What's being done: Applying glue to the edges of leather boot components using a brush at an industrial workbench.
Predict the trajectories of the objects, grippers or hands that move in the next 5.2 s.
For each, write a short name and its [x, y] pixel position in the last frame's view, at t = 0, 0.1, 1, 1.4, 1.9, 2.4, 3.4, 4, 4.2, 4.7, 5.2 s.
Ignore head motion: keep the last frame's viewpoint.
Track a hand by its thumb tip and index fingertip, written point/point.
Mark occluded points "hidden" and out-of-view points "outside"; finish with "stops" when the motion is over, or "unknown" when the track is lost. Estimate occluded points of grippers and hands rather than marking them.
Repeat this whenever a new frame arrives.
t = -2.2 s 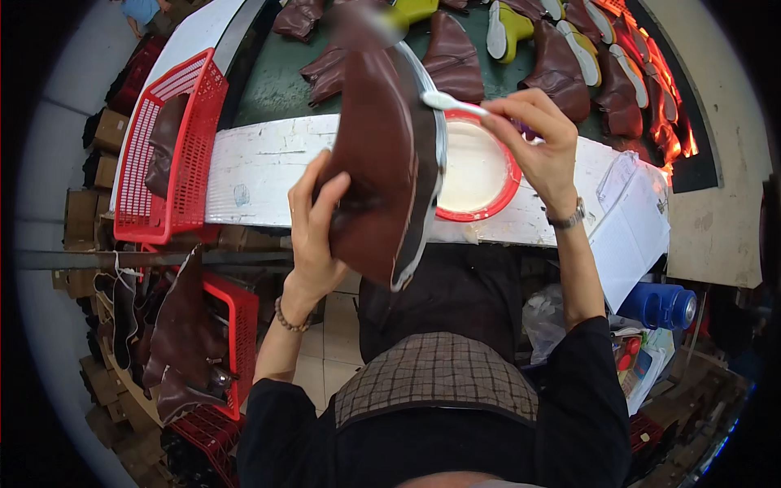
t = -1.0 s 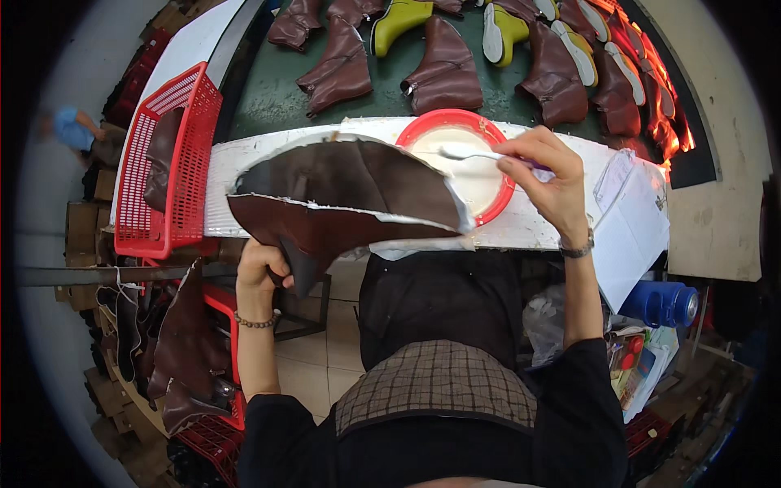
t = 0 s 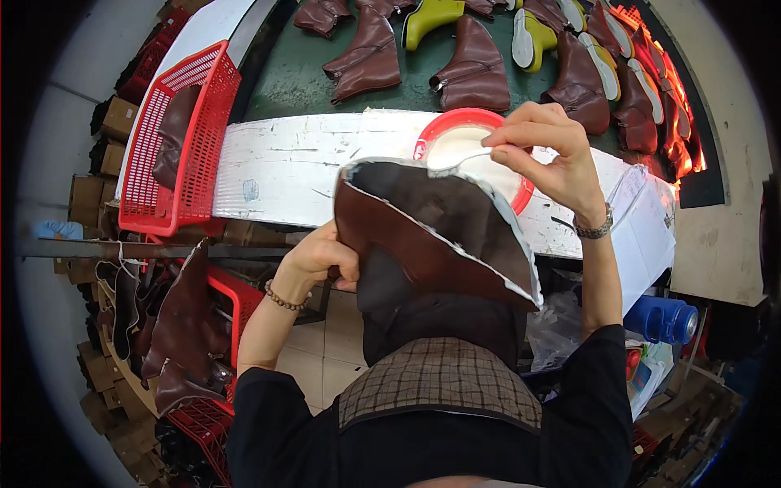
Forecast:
white and purple glue brush: [478, 156] [445, 159] [558, 171] [556, 171] [556, 161] [557, 164] [511, 165] [476, 184] [514, 170] [526, 182] [481, 193]
brown leather boot upper: [427, 238] [440, 255] [297, 119] [291, 73] [304, 75] stops
brown leather boot upper: [183, 323] [183, 323] [183, 323] [183, 323] [187, 320] [226, 196] [371, 218] [370, 166] [359, 140] [337, 160] [371, 136]
left hand: [346, 277]/[386, 242] [356, 284]/[400, 251] [275, 180]/[274, 158] [286, 104]/[277, 79] [199, 334]/[152, 351] [226, 245]/[195, 229] [363, 184]/[366, 178] [339, 137]/[338, 121] [345, 122]/[316, 101] [329, 222]/[311, 151] [344, 204]/[347, 160]
right hand: [497, 156]/[495, 143] [473, 156]/[470, 143] [557, 174]/[552, 168] [555, 174]/[549, 168] [557, 167]/[554, 162] [557, 172]/[552, 168] [519, 172]/[519, 157] [487, 194]/[490, 178] [526, 180]/[526, 165] [539, 188]/[543, 180] [491, 202]/[492, 188]

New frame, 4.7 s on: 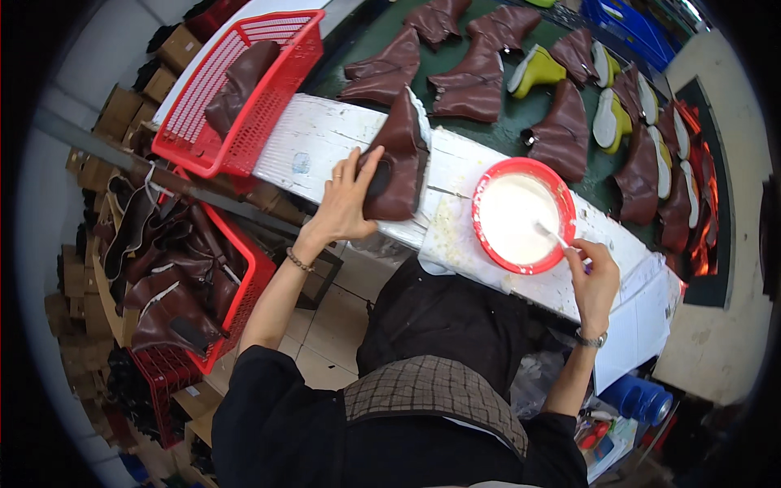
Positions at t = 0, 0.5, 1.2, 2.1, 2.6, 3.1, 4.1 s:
white and purple glue brush: [561, 242] [526, 240] [526, 240] [565, 229] [552, 228] [539, 212] [558, 253]
brown leather boot upper: [397, 165] [458, 157] [492, 148] [422, 209] [440, 218] [473, 248] [422, 201]
left hand: [369, 220]/[378, 148] [399, 209]/[423, 171] [441, 180]/[447, 145] [351, 212]/[366, 187] [365, 216]/[386, 188] [396, 247]/[432, 227] [351, 213]/[363, 198]
right hand: [572, 250]/[577, 244] [532, 250]/[537, 239] [537, 251]/[544, 238] [568, 235]/[576, 223] [561, 239]/[567, 230] [556, 220]/[560, 209] [561, 259]/[569, 249]

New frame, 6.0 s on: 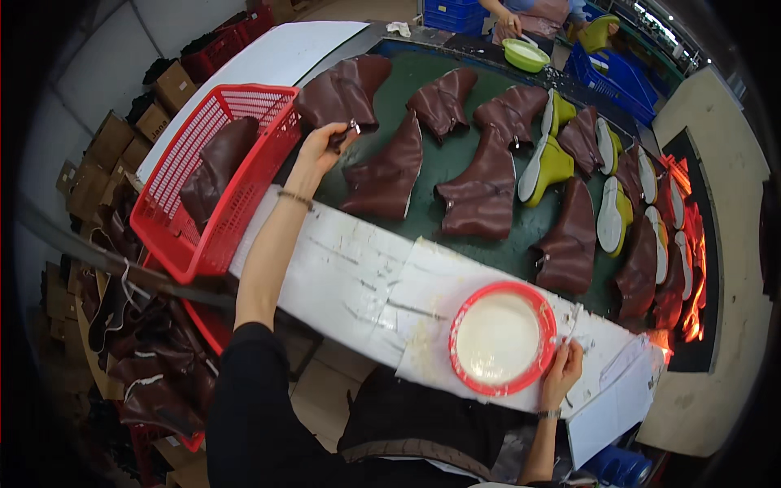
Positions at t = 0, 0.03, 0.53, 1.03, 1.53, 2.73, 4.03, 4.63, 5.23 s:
white and purple glue brush: [566, 342] [568, 339] [565, 341] [574, 315] [571, 315] [569, 315] [575, 311] [563, 326] [547, 344]
brown leather boot upper: [342, 93] [343, 87] [356, 85] [385, 92] stops
brown leather boot upper: [159, 396] [159, 396] [159, 396] [159, 396] [159, 397] [307, 242] stops
brown leather boot upper: hidden hidden hidden [136, 377] [136, 377] [147, 373] [269, 225] stops
brown leather boot upper: hidden hidden hidden hidden hidden hidden [138, 403] [155, 378] [388, 312]
left hand: [339, 130]/[340, 130] [345, 117]/[346, 117] [343, 108]/[308, 101] [253, 320]/[249, 329] [152, 403]/[153, 407] [147, 386]/[144, 391] [137, 354]/[117, 360] [147, 399]/[133, 396] [382, 298]/[379, 252]
right hand: [564, 346]/[565, 339] [564, 347]/[566, 340] [556, 344]/[556, 338] [568, 331]/[573, 321] [568, 329]/[576, 319] [562, 330]/[570, 318] [568, 325]/[577, 315] [553, 338]/[562, 328] [557, 351]/[559, 344]

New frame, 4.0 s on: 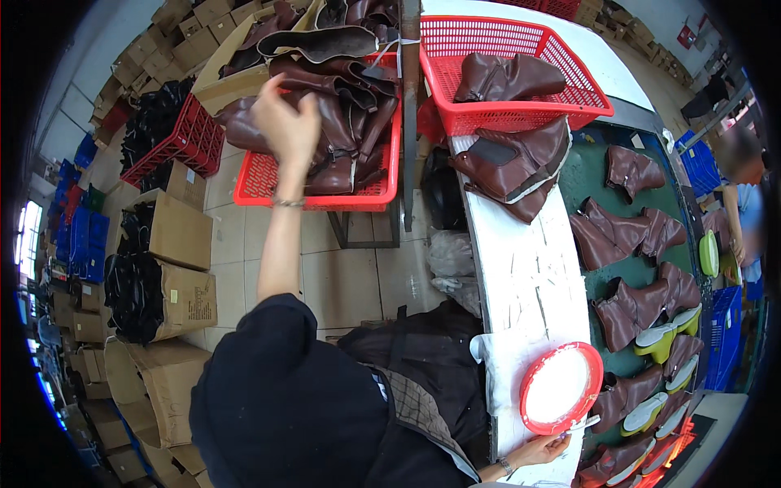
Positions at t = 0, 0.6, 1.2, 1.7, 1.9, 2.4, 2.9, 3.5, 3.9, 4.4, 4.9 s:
white and purple glue brush: [574, 428] [564, 427] [564, 424] [557, 426] [552, 438] [581, 435] [559, 418] [549, 413] [580, 417] [557, 432] [561, 420]
brown leather boot upper: [250, 124] [307, 127] [535, 298] [515, 301] [535, 308] [499, 411] [489, 381] [534, 366] [531, 330] [548, 299] [563, 298]
left hand: [308, 95]/[281, 78] [275, 132]/[254, 115] [537, 285]/[568, 259] [524, 319]/[570, 280] [555, 324]/[583, 280] [536, 417]/[516, 414] [508, 385]/[521, 378] [557, 352]/[563, 349] [554, 310]/[557, 307] [489, 309]/[555, 266] [505, 285]/[552, 272]
right hand: [562, 431]/[569, 432] [552, 427]/[561, 428] [562, 434]/[566, 432] [554, 436]/[558, 435] [543, 441]/[553, 442] [552, 417]/[574, 412] [558, 427]/[568, 423] [546, 423]/[555, 418] [576, 424]/[581, 421] [555, 440]/[557, 441] [557, 429]/[562, 428]

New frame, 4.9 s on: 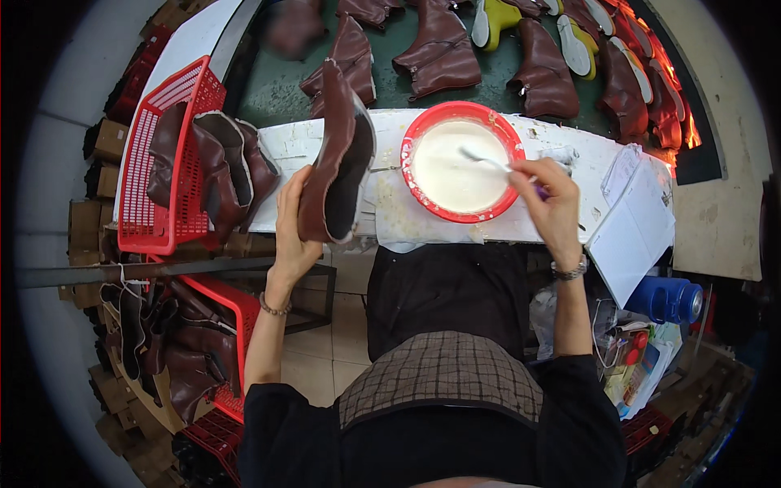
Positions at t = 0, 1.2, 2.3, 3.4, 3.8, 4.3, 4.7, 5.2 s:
white and purple glue brush: [503, 168] [472, 182] [447, 145] [439, 160] [534, 146] [558, 152] [564, 168] [569, 163]
brown leather boot upper: [338, 159] [325, 149] [378, 222] [388, 232] [309, 163] [274, 69] [270, 84] [280, 81]
left hand: [322, 217]/[307, 170] [315, 188]/[283, 149] [301, 265]/[325, 232] [310, 272]/[337, 239] [274, 228]/[277, 188] [260, 102]/[251, 82] [319, 63]/[322, 40] [312, 35]/[310, 15]
right hand: [513, 177]/[516, 168] [487, 183]/[487, 174] [466, 150]/[460, 137] [456, 156]/[452, 143] [537, 155]/[533, 146] [561, 159]/[555, 158] [566, 171]/[561, 169] [570, 168]/[564, 166]

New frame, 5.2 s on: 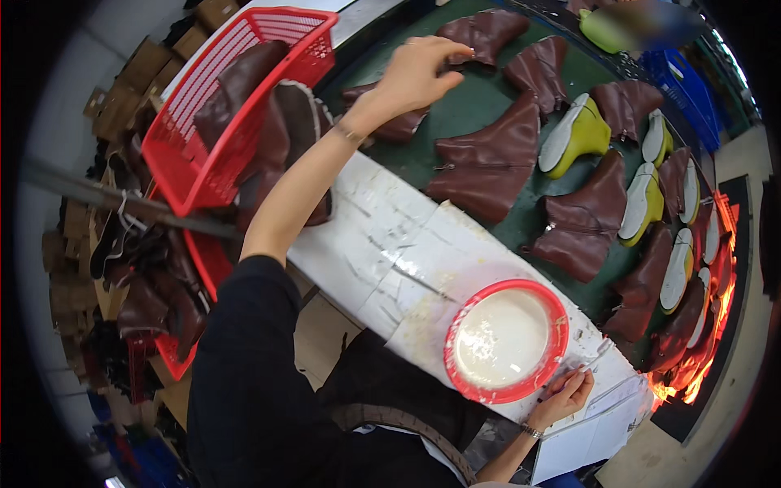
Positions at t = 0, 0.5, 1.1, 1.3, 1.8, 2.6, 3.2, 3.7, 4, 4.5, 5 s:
white and purple glue brush: [586, 367] [585, 352] [531, 389] [534, 382] [527, 369] [519, 372] [538, 370] [472, 406] [542, 364] [512, 392] [513, 395]
brown leather boot upper: [287, 140] [277, 153] [393, 348] [402, 334] [403, 247] [403, 228] [451, 264] [460, 233] [370, 217] [374, 257] [372, 275]
left hand: [456, 78]/[469, 53] [266, 155]/[239, 117] [407, 374]/[426, 344] [414, 373]/[434, 347] [412, 280]/[406, 226] [344, 305]/[381, 279] [394, 357]/[403, 338] [407, 314]/[417, 299] [315, 288]/[328, 271] [299, 280]/[313, 270] [297, 307]/[309, 293]
right hand: [583, 373]/[581, 365] [579, 363]/[580, 353] [538, 395]/[550, 386] [535, 390]/[547, 385] [529, 381]/[540, 372] [521, 381]/[530, 374] [536, 381]/[550, 375] [479, 418]/[488, 410] [552, 372]/[559, 370] [517, 397]/[530, 393] [521, 401]/[534, 397]

